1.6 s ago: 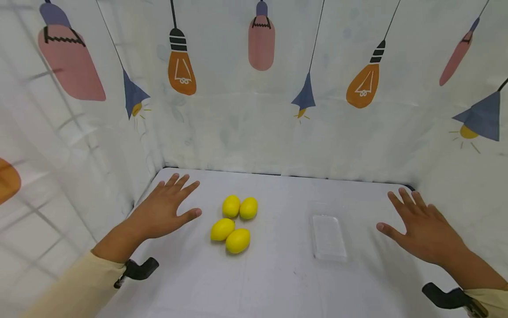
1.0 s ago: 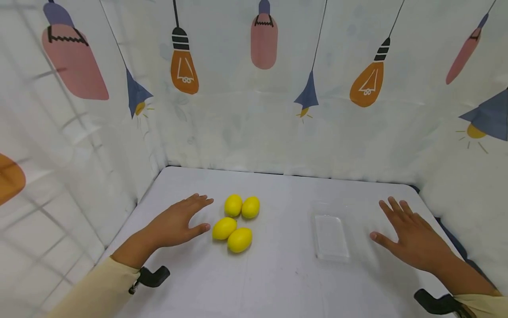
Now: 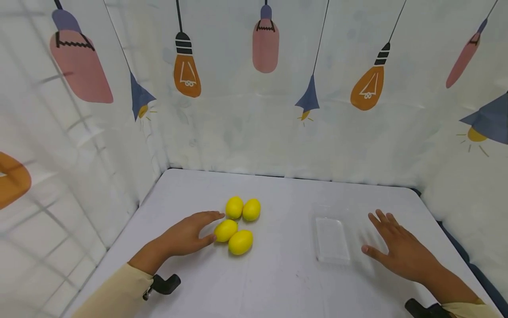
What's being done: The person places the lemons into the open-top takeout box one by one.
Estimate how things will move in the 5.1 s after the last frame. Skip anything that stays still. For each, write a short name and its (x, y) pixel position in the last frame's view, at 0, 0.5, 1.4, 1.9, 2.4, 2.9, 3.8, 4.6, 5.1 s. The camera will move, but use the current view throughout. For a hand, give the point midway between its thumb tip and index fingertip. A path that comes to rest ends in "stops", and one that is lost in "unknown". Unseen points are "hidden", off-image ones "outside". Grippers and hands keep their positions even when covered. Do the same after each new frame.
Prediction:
yellow lemon: (226, 231) (226, 231) (226, 231) (227, 232) (232, 235) (234, 238) (233, 238) (232, 238) (229, 228)
left hand: (211, 229) (213, 231) (214, 234) (214, 234) (218, 237) (222, 239) (223, 242) (223, 240) (220, 231)
right hand: (362, 233) (358, 238) (353, 242) (352, 244) unknown

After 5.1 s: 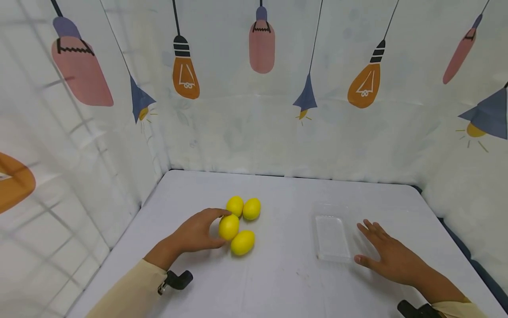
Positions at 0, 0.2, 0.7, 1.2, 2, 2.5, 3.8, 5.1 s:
yellow lemon: (229, 227) (229, 225) (236, 221) (246, 220) (261, 219) (272, 222) (296, 229) (316, 235)
left hand: (219, 230) (219, 227) (227, 224) (237, 223) (254, 223) (265, 225) (291, 233) (313, 238)

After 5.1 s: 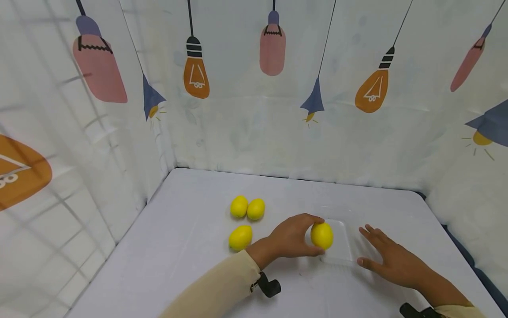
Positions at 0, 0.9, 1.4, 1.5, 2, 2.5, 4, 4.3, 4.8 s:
yellow lemon: (321, 236) (333, 238) (337, 239) (338, 240) (342, 242) (346, 249) stops
left hand: (318, 239) (329, 241) (334, 243) (335, 243) (341, 246) (339, 249) (321, 239) (307, 236) (285, 233)

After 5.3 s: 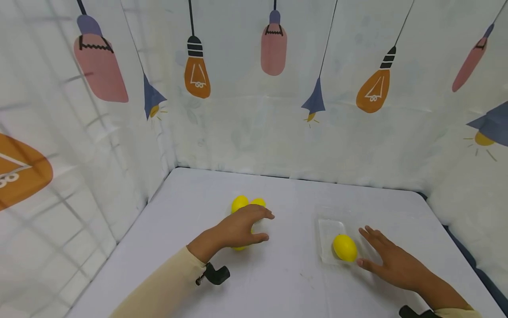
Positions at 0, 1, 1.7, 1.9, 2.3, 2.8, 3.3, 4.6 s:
yellow lemon: (240, 245) (240, 245) (242, 237) (242, 237) (242, 238) (242, 239) (248, 237) (277, 232)
left hand: (263, 230) (237, 241) (234, 239) (234, 240) (235, 241) (234, 242) (241, 240) (272, 234)

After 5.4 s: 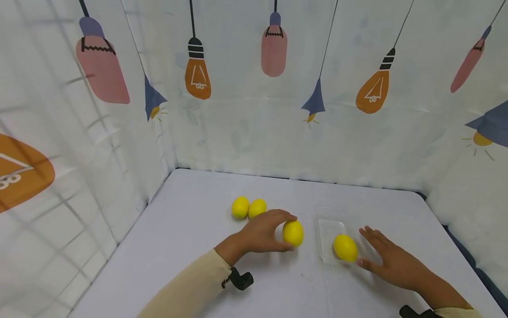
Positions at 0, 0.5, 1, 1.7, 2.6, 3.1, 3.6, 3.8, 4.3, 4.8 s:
yellow lemon: (293, 233) (301, 235) (311, 236) (321, 237) (329, 240) (330, 243) stops
left hand: (288, 236) (298, 237) (307, 239) (317, 240) (326, 242) (328, 244) (327, 241) (326, 242) (327, 244) (322, 241)

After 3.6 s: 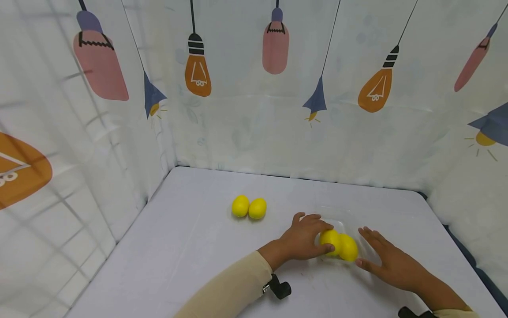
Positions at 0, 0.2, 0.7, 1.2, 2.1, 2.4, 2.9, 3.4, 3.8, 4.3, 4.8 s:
left hand: (328, 240) (327, 241) (327, 244) (323, 241) (286, 225) (273, 221) (254, 215) (240, 209) (234, 208) stops

